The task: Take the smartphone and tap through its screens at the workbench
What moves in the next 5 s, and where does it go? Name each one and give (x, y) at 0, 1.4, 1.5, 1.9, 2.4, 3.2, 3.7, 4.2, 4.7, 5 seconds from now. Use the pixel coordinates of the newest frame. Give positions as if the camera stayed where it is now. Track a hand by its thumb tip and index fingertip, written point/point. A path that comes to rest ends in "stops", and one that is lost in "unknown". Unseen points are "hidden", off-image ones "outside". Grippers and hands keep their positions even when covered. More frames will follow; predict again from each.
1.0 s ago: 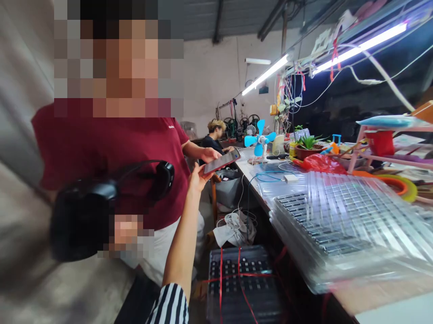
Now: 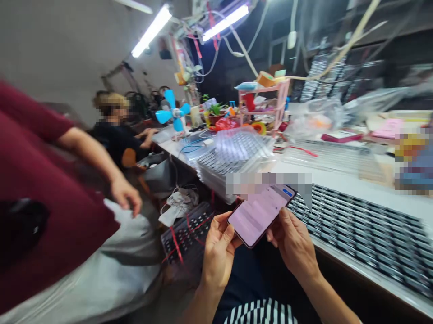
smartphone with pinkish screen: (261, 212) (346, 151) stops
left hand: (234, 225)/(230, 216) (330, 159)/(337, 157) (331, 160)/(337, 158) (327, 159)/(334, 157) (326, 159)/(333, 156) (326, 160)/(335, 157) (325, 160)/(334, 157) (328, 160)/(335, 157) stops
right hand: (280, 210)/(269, 221) (372, 131)/(357, 145) (370, 134)/(357, 148) (358, 143)/(351, 153) (347, 151)/(346, 151) (343, 153)/(348, 152) (342, 152)/(350, 152) (344, 150)/(355, 153) (346, 147)/(358, 153) (347, 146)/(359, 154)

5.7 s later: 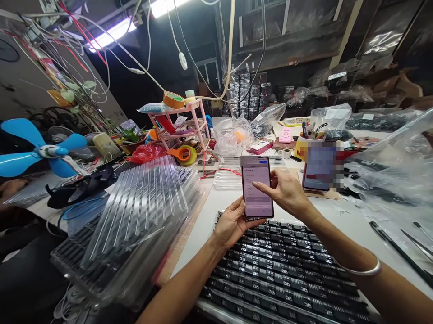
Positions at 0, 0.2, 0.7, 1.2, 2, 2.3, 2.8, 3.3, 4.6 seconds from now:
right hand: (253, 183)/(268, 184) (254, 181)/(268, 183) (255, 183)/(261, 179) (255, 180)/(268, 183) (261, 192)/(246, 190) (262, 189)/(248, 185) (268, 189)/(252, 186) (273, 185)/(258, 184) (279, 173)/(264, 165)

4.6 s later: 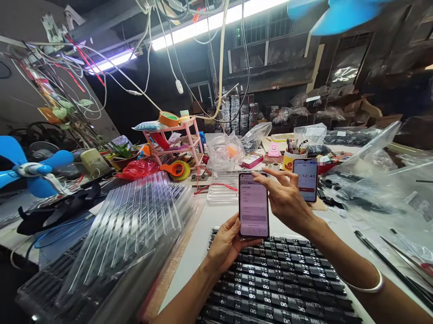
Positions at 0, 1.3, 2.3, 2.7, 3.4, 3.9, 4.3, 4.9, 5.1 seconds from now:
smartphone with pinkish screen: (254, 205) (251, 203) (249, 203) (243, 197) (238, 196) (244, 198) (244, 198) (240, 196) (240, 197)
left hand: (242, 219)/(250, 211) (240, 218)/(248, 210) (239, 217)/(247, 209) (234, 213)/(240, 205) (229, 211)/(237, 203) (233, 214)/(241, 204) (234, 214)/(241, 206) (231, 212)/(238, 202) (230, 212)/(238, 203)
right hand: (269, 188)/(254, 180) (278, 188)/(259, 184) (282, 184)/(263, 171) (275, 190)/(256, 186) (258, 216)/(241, 218) (269, 192)/(249, 182) (279, 188)/(258, 178) (259, 206)/(246, 210) (257, 209)/(243, 212)

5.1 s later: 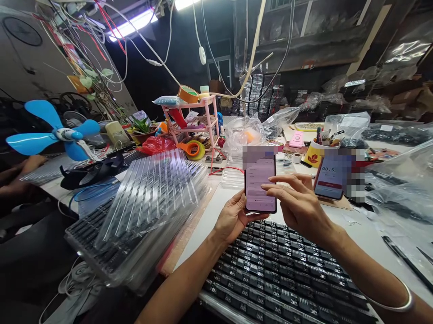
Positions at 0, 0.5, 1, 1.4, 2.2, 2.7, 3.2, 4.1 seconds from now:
smartphone with pinkish screen: (260, 181) (261, 181) (262, 181) (262, 181) (266, 186) (267, 186) stops
left hand: (249, 195)/(257, 187) (249, 195)/(257, 186) (249, 195)/(257, 186) (249, 195)/(257, 186) (252, 198)/(261, 191) (252, 199)/(262, 192) stops
right hand: (280, 195)/(266, 196) (278, 197)/(260, 197) (281, 193)/(264, 192) (281, 189)/(267, 191) (295, 200)/(278, 200) (295, 205)/(278, 205) (285, 207)/(270, 207) (291, 201)/(276, 198)

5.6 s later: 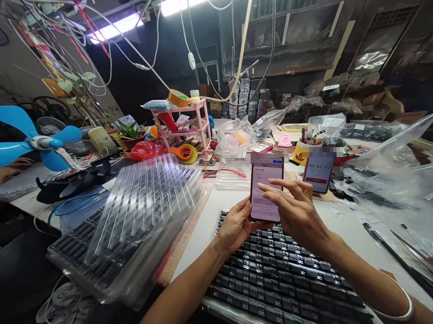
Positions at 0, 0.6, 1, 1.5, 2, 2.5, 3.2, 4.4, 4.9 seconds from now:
smartphone with pinkish screen: (267, 190) (267, 190) (266, 189) (267, 189) (267, 189) (270, 190) (269, 191) (265, 188) (213, 190)
right hand: (277, 200)/(263, 199) (278, 199)/(265, 199) (281, 198)/(268, 197) (281, 197)/(269, 198) (285, 197)/(271, 196) (281, 195)/(269, 193) (289, 193)/(272, 188) (287, 194)/(272, 194) (330, 188)/(310, 189)

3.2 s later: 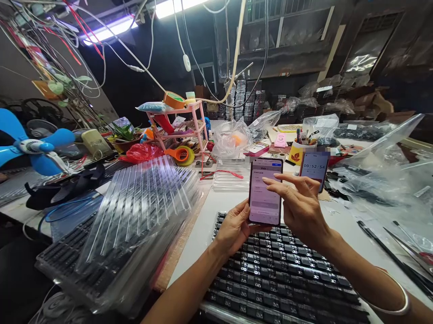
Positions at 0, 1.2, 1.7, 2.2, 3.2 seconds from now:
smartphone with pinkish screen: (265, 192) (261, 189) (208, 193) (97, 202) hidden
right hand: (284, 194)/(267, 189) (282, 195)/(268, 195) (323, 189)/(304, 189) (350, 222)/(325, 217) (344, 226)/(325, 215)

